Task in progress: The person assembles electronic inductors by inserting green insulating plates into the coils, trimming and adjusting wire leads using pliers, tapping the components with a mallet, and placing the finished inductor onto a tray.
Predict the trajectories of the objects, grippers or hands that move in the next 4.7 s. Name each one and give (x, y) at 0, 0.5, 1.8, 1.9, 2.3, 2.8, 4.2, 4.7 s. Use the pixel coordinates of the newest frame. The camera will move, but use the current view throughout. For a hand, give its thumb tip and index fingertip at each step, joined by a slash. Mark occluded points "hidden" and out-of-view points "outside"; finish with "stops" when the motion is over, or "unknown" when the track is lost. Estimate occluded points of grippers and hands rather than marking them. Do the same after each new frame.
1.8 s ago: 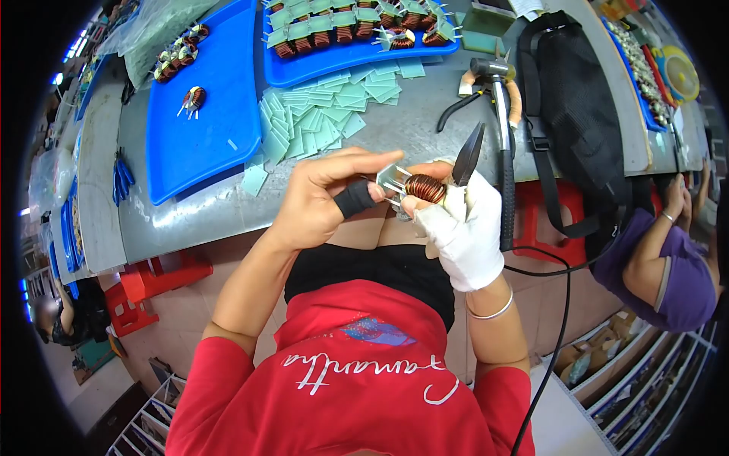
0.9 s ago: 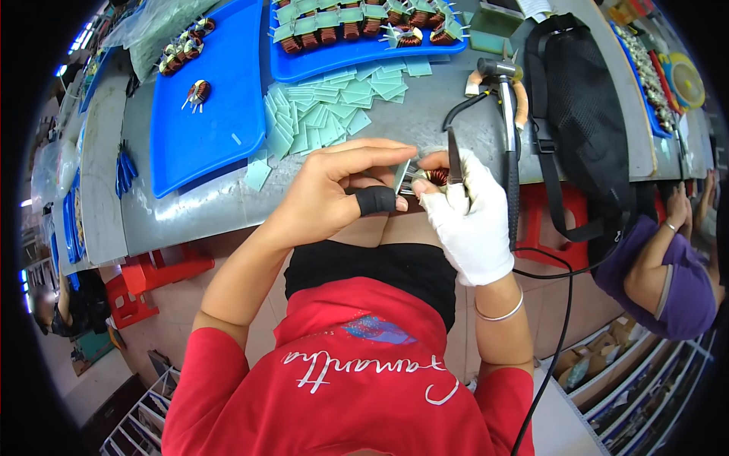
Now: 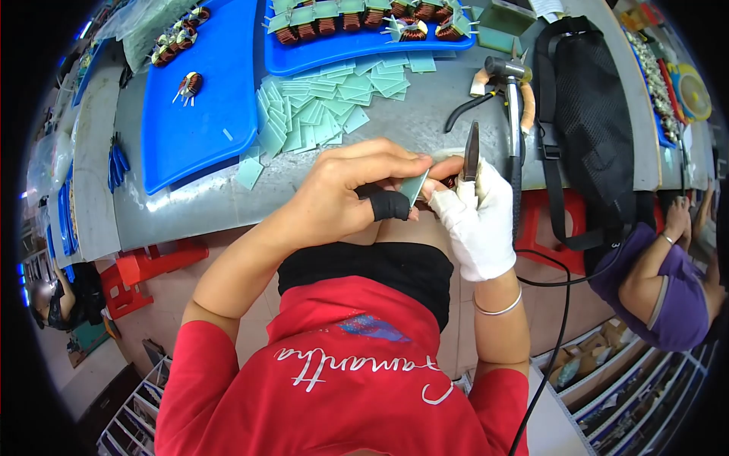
copper toroidal inductor coil: (445, 184) (442, 193) (448, 194) (449, 197) (448, 197) (448, 193) (452, 189) (462, 195)
green insulating plate: (415, 187) (414, 181) (419, 187) (418, 190) (417, 190) (419, 189) (422, 192) (431, 198)
needle-nose pliers: (469, 170) (467, 194) (474, 194) (473, 199) (476, 198) (476, 190) (482, 191) (490, 186)
left hand: (411, 215)/(429, 163) (412, 209)/(430, 159) (407, 212)/(430, 169) (405, 213)/(430, 172) (407, 216)/(428, 174) (414, 215)/(428, 173) (414, 213)/(435, 177) (404, 204)/(441, 182)
right hand: (425, 187)/(433, 180) (422, 203)/(433, 192) (423, 206)/(431, 177) (420, 208)/(432, 180) (420, 208)/(435, 184) (424, 206)/(438, 176) (427, 209)/(440, 180) (435, 216)/(445, 174)

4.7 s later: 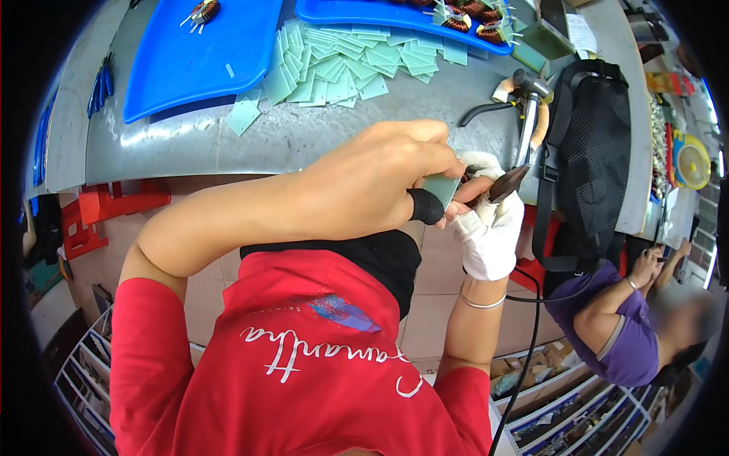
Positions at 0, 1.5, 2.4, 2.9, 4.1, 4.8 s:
copper toroidal inductor coil: (469, 193) (465, 184) (444, 140) (397, 88) (379, 109) hidden
green insulating plate: (442, 188) (439, 171) (445, 115) (393, 61) (401, 89) (408, 102)
needle-nose pliers: (499, 192) (496, 187) (511, 149) (485, 114) (412, 154) (414, 166)
left hand: (411, 187)/(457, 175) (426, 194)/(455, 157) (446, 172)/(465, 100) (414, 110)/(414, 46) (404, 115)/(416, 63) (411, 116)/(419, 71)
right hand: (437, 207)/(456, 167) (436, 193)/(455, 174) (458, 144)/(468, 136) (450, 139)/(489, 110) (408, 193)/(433, 146) (402, 198)/(430, 165)

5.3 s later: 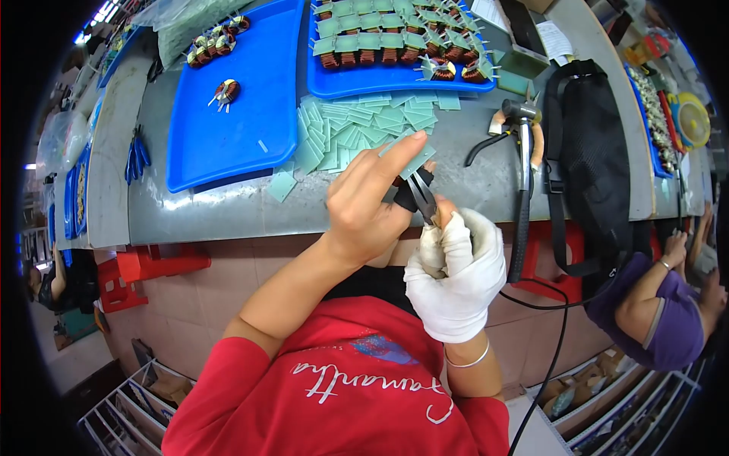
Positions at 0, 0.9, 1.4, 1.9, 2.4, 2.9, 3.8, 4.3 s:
copper toroidal inductor coil: hidden (416, 195) (419, 203) (421, 213) (422, 210) (415, 186) (411, 208) (423, 231)
green insulating plate: (417, 161) (423, 171) (429, 177) (436, 195) (434, 192) (420, 160) (421, 186) (437, 214)
needle-nose pliers: (428, 210) (474, 207) (480, 213) (475, 219) (471, 222) (482, 201) (457, 218) (466, 235)
left hand: (422, 171)/(417, 136) (425, 199)/(432, 151) (431, 201)/(443, 161) (440, 218)/(452, 177) (438, 223)/(437, 170) (424, 210)/(412, 137) (430, 219)/(437, 172) (440, 251)/(458, 213)
right hand: (428, 236)/(442, 202) (498, 229)/(488, 195) (504, 236)/(498, 206) (500, 240)/(490, 211) (504, 247)/(488, 219) (497, 231)/(504, 192) (469, 256)/(468, 214) (482, 265)/(471, 232)

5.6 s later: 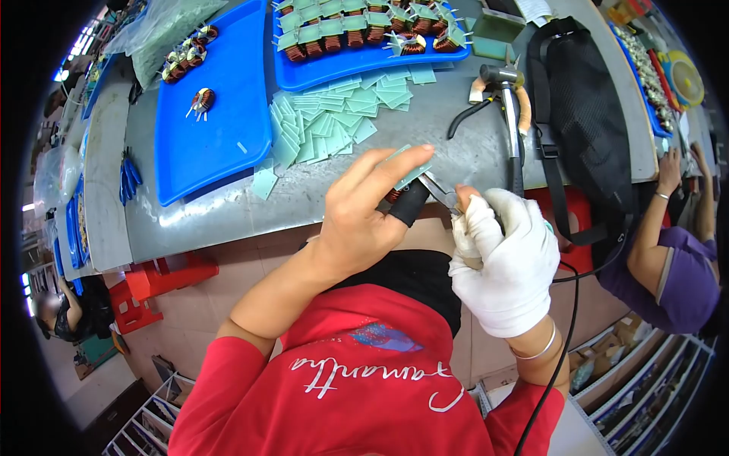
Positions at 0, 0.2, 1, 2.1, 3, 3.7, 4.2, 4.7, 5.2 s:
copper toroidal inductor coil: (398, 193) (402, 191) (401, 178) (390, 176) (394, 195) (395, 179) (387, 172) (395, 193) (388, 184)
green insulating plate: (412, 176) (410, 171) (405, 157) (397, 149) (409, 173) (405, 158) (394, 145) (411, 175) (398, 156)
needle-nose pliers: (449, 201) (454, 197) (463, 197) (473, 200) (455, 198) (450, 186) (444, 187) (448, 199) (471, 195)
left hand: (409, 186)/(429, 148) (421, 203)/(431, 157) (422, 188)/(423, 137) (401, 184)/(395, 128) (406, 194)/(414, 161) (420, 213)/(402, 135) (397, 180)/(397, 137) (412, 197)/(421, 162) (401, 174)/(411, 144)
right hand: (464, 224)/(466, 192) (476, 225)/(469, 190) (477, 240)/(476, 195) (482, 231)/(488, 188) (483, 223)/(467, 187) (482, 207)/(467, 171) (454, 224)/(453, 179) (460, 228)/(448, 197) (487, 219)/(481, 179)

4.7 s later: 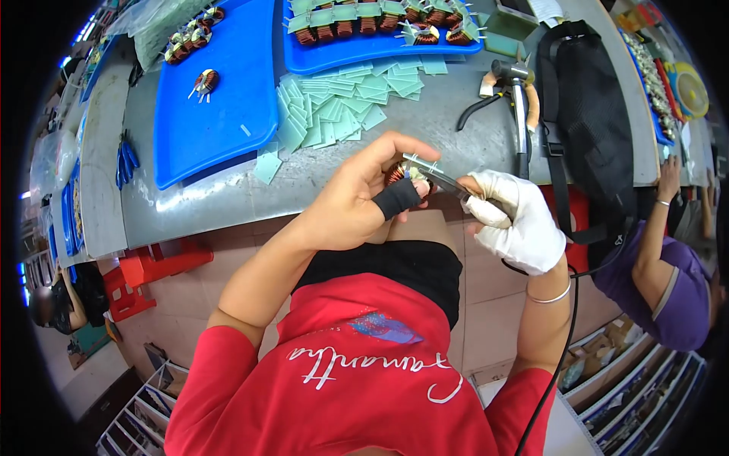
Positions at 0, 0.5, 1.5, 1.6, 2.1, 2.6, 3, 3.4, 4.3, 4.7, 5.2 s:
copper toroidal inductor coil: (407, 181) (401, 172) (403, 180) (403, 179) (406, 170) (407, 176) (405, 170) (410, 169) (405, 177) (403, 166) (408, 157)
green insulating plate: (424, 164) (411, 144) (417, 169) (417, 166) (422, 160) (427, 172) (423, 164) (423, 162) (420, 168) (417, 158) (421, 144)
needle-nose pliers: (458, 190) (482, 187) (466, 197) (465, 196) (474, 187) (469, 198) (466, 191) (466, 188) (460, 180) (456, 175) (457, 170)
left hand: (425, 186)/(434, 152) (415, 163)/(425, 133) (422, 180)/(426, 141) (420, 180)/(423, 146) (424, 177)/(431, 150) (427, 188)/(436, 160) (427, 180)/(432, 160) (430, 180)/(430, 151) (433, 183)/(426, 155) (436, 180)/(419, 148) (436, 184)/(413, 124)
right hand: (468, 220)/(458, 189) (497, 212)/(494, 172) (498, 222)/(487, 186) (497, 220)/(487, 186) (486, 225)/(485, 178) (483, 223)/(472, 186) (478, 216)/(470, 184) (481, 214)/(475, 177) (478, 220)/(477, 178) (469, 212)/(471, 168) (455, 212)/(464, 169)

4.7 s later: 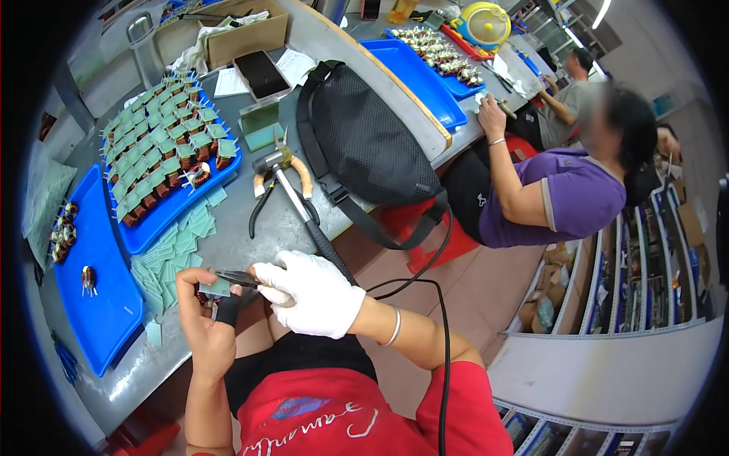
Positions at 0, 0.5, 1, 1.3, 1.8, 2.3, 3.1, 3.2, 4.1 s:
copper toroidal inductor coil: (210, 298) (216, 287) (218, 283) (215, 288) (233, 283) (234, 285) (225, 284) (223, 284) (223, 295)
green insulating plate: (215, 287) (218, 273) (213, 270) (217, 274) (230, 272) (235, 272) (231, 270) (230, 270) (232, 286)
needle-nose pliers: (249, 280) (256, 273) (264, 270) (265, 275) (266, 275) (272, 275) (268, 263) (282, 264) (271, 283)
left hand: (237, 293)/(212, 280) (245, 293)/(205, 263) (210, 285)/(210, 255) (222, 287)/(219, 262) (230, 286)/(228, 265) (242, 289)/(233, 265) (238, 280)/(226, 255) (238, 284)/(228, 259) (239, 297)/(232, 275)
right hand: (277, 298)/(255, 269) (272, 303)/(259, 269) (279, 296)/(263, 263) (281, 298)/(263, 269) (248, 293)/(248, 275) (252, 289)/(250, 276) (260, 299)/(262, 263) (280, 295)/(275, 263) (288, 291)/(262, 278)

